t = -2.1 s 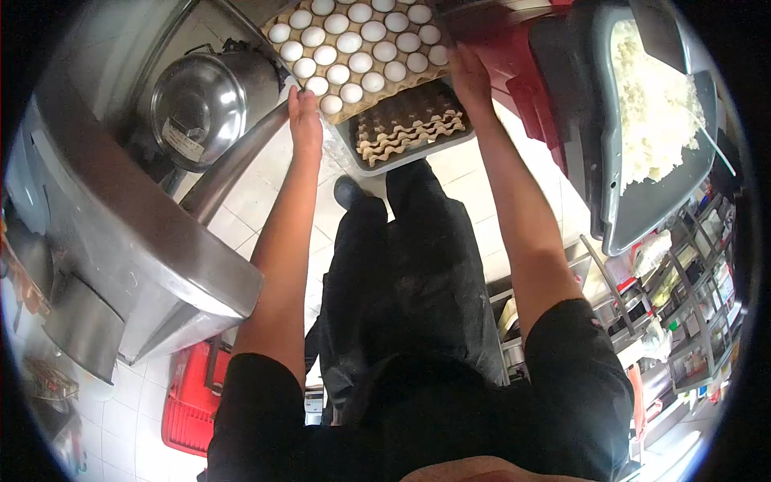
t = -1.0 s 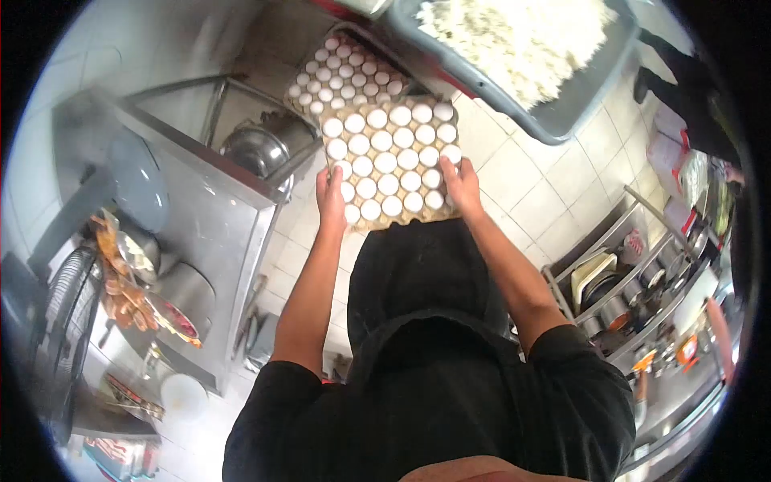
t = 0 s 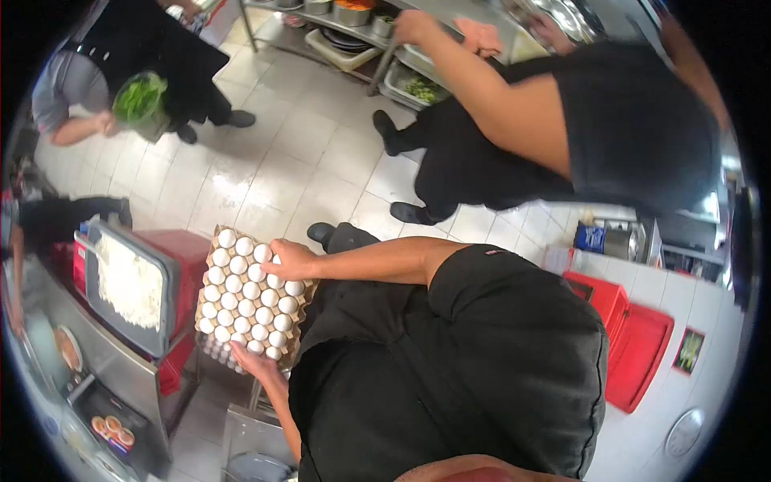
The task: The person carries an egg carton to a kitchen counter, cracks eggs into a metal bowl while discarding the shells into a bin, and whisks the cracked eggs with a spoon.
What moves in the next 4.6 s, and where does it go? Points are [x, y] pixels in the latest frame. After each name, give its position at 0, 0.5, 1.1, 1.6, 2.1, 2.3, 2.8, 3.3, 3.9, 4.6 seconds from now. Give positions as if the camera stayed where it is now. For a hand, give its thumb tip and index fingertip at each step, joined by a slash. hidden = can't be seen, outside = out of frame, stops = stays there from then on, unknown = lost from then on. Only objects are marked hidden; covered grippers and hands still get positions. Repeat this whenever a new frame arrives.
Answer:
cardboard egg tray: [253, 295] [367, 241] [472, 208] [520, 152] [526, 97] [516, 77] [510, 66] [527, 65] [535, 48] [535, 48]
shallow metal mixing bowl: hidden [566, 71] [566, 71] [566, 71] [566, 71] [566, 71] [553, 69] [542, 80] [550, 84] [550, 84]
white egg: hidden hidden hidden hidden hidden [506, 120] [475, 108] [484, 111] [524, 97] hidden
white egg: hidden hidden [425, 244] [481, 174] [501, 105] [490, 81] [464, 65] [483, 60] [495, 46] [495, 46]
white egg: hidden hidden hidden hidden hidden hidden [554, 84] [569, 81] [571, 64] [571, 64]
white egg: hidden hidden hidden [505, 159] [516, 91] [504, 68] [481, 53] [500, 49] [511, 28] [511, 28]
white egg: hidden hidden [454, 245] [509, 178] [521, 110] [510, 87] [490, 70] [509, 66] [518, 44] [518, 44]
white egg: hidden hidden [466, 244] [518, 182] [529, 116] [519, 93] [504, 77] [521, 73] [529, 52] [529, 52]
white egg: hidden hidden [479, 243] [527, 185] [537, 121] [527, 100] [518, 83] [534, 80] [540, 61] [540, 61]
white egg: hidden hidden [493, 243] [538, 188] [546, 126] [538, 106] [533, 90] [548, 86] [553, 68] [553, 68]
left hand: [230, 342]/[233, 336] [290, 262]/[292, 261] [377, 192]/[373, 195] [422, 130]/[416, 134] [451, 73]/[444, 78] [443, 57]/[436, 61] [427, 43]/[420, 49] [441, 40]/[432, 44] [461, 39]/[446, 39] [450, 36]/[437, 35]
right hand: [263, 267]/[275, 253] [381, 223]/[390, 216] [461, 208]/[463, 208] [493, 161]/[490, 165] [515, 110]/[513, 116] [511, 95]/[510, 102] [524, 81]/[528, 85] [534, 97]/[538, 98] [525, 104]/[524, 93] [564, 179]/[563, 186]

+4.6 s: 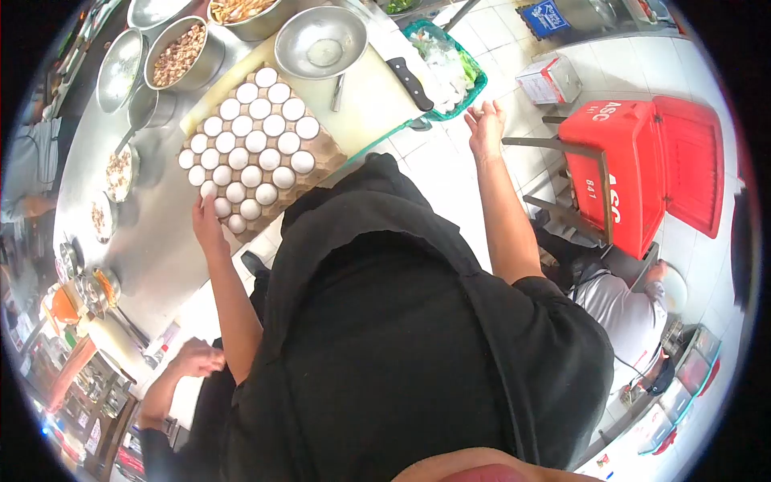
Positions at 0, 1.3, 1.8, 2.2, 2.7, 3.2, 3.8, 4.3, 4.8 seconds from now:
white egg: [236, 223] [213, 215] [215, 212] [180, 233] [186, 209] [193, 192] [206, 227] [211, 237] [213, 224]
white egg: [307, 128] [307, 128] [307, 128] [307, 128] [298, 91] [504, 70] [491, 36] outside hidden
white egg: [222, 207] [222, 207] [222, 207] [222, 207] [191, 194] [196, 177] [190, 207] [190, 219] [199, 195]
left hand: [208, 195]/[203, 192] [229, 216]/[209, 207] [223, 212]/[207, 205] [178, 245]/[180, 229] [195, 189]/[185, 188] [206, 179]/[192, 175] [191, 207]/[186, 200] [195, 216]/[189, 207] [199, 200]/[192, 188]
right hand: [483, 101]/[490, 99] outside outside [417, 8]/outside [323, 85]/[309, 66] [503, 68]/[499, 65] [483, 29]/[478, 27] outside outside

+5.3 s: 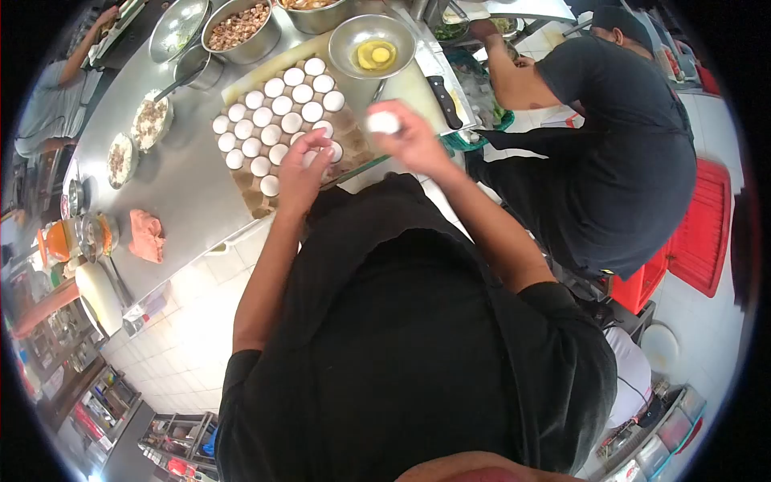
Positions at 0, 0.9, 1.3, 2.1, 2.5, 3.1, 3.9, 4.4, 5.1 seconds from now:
white egg: [308, 158] [264, 206] [265, 210] [254, 219] [259, 203] [295, 165] [275, 198] [283, 199] [254, 209]
white egg: [383, 122] [490, 125] [401, 33] [458, 4] [477, 57] hidden hidden hidden hidden
white egg: [270, 186] [272, 191] [272, 192] [247, 190] [257, 172] [430, 108] [484, 96] [373, 27] [465, 55]
white egg: [284, 175] [284, 175] [284, 175] [284, 175] [284, 175] [284, 177] [285, 180] [288, 183] [248, 185]
left hand: [325, 151]/[320, 137] [276, 201]/[264, 185] [276, 202]/[263, 188] [249, 200]/[240, 189] [258, 181]/[249, 167] [314, 160]/[306, 141] [290, 192]/[277, 172] [295, 192]/[281, 178] [243, 193]/[241, 178]
right hand: [381, 135]/[374, 110] [491, 119]/[489, 114] [391, 34]/[406, 27] [449, 4]/outside [474, 65]/[485, 53] [423, 125]/[426, 102] [473, 94]/[481, 86] [361, 33]/[379, 18] [451, 71]/[471, 53]

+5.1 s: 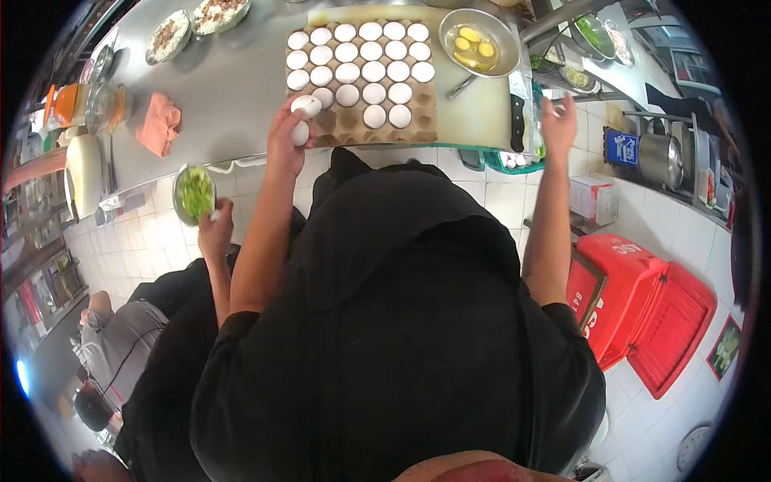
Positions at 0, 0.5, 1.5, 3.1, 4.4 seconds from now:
white egg: [300, 134] [295, 145] [297, 137] [307, 138] [347, 122]
white egg: [306, 107] [300, 117] [304, 112] [316, 111] [532, 164]
white egg: [400, 116] [391, 128] [538, 162] [570, 57] hidden
left hand: [298, 113]/[301, 98] [294, 121]/[298, 107] [297, 115]/[300, 103] [311, 115]/[308, 101] [367, 119]/[361, 102]
right hand: [537, 101]/[558, 95] [399, 135]/[387, 116] [544, 158]/[542, 154] [581, 52]/[580, 48] [534, 161]/[538, 158]

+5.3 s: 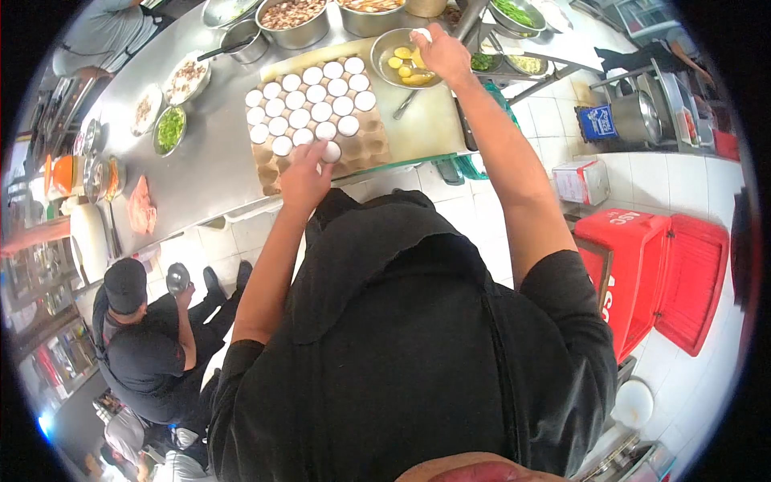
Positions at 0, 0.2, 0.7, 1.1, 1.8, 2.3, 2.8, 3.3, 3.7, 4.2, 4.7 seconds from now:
white egg: hidden hidden [307, 169] [360, 157] [354, 183] [343, 193] [301, 248] [323, 232] [368, 227] [424, 196] [458, 228]
white egg: [420, 36] [435, 14] hidden hidden hidden hidden hidden hidden hidden hidden hidden
white egg: [330, 152] [333, 153] [319, 156] [390, 158] [467, 162] [451, 40] hidden hidden hidden hidden hidden
left hand: [330, 166]/[324, 143] [333, 164]/[329, 148] [319, 163]/[316, 147] [379, 158]/[377, 145] [364, 161]/[361, 154] [346, 170]/[345, 162] [294, 230]/[295, 225] [321, 212]/[321, 208] [377, 210]/[371, 206] [438, 197]/[435, 193] [438, 229]/[434, 228]
right hand: [412, 36]/[430, 33] [424, 13]/[439, 17] [514, 108]/[536, 105] [391, 167]/[389, 142] [473, 157]/[470, 152] [447, 27]/[441, 25] outside [506, 143]/[526, 139] [466, 326]/[472, 323] [441, 339]/[448, 339] [460, 360]/[462, 360]

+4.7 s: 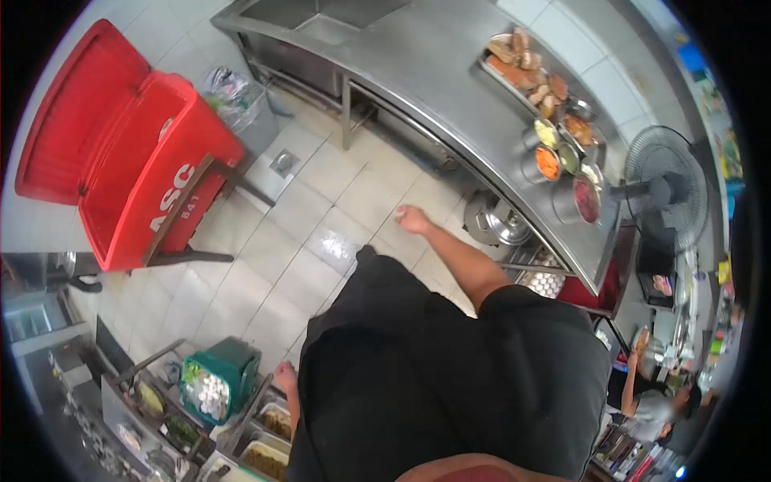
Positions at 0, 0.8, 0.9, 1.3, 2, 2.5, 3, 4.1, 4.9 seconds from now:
white egg: [271, 342] [273, 262] [270, 260] hidden hidden hidden hidden hidden hidden
metal scraper with red handle: outside outside outside outside [508, 0] outside outside outside [355, 27]
left hand: [286, 359]/[288, 361] [279, 258]/[274, 261] [278, 255]/[273, 257] [257, 216]/[253, 219] [275, 205]/[267, 205] [264, 189]/[258, 190] [268, 185]/[262, 185] [279, 191]/[275, 191] [286, 295]/[284, 299]
right hand: [398, 219]/[398, 209] [446, 101]/[448, 100] [462, 90]/[463, 90] [489, 23]/[494, 27] outside/[526, 5] outside outside [519, 25]/[519, 27] [376, 54]/[384, 59]

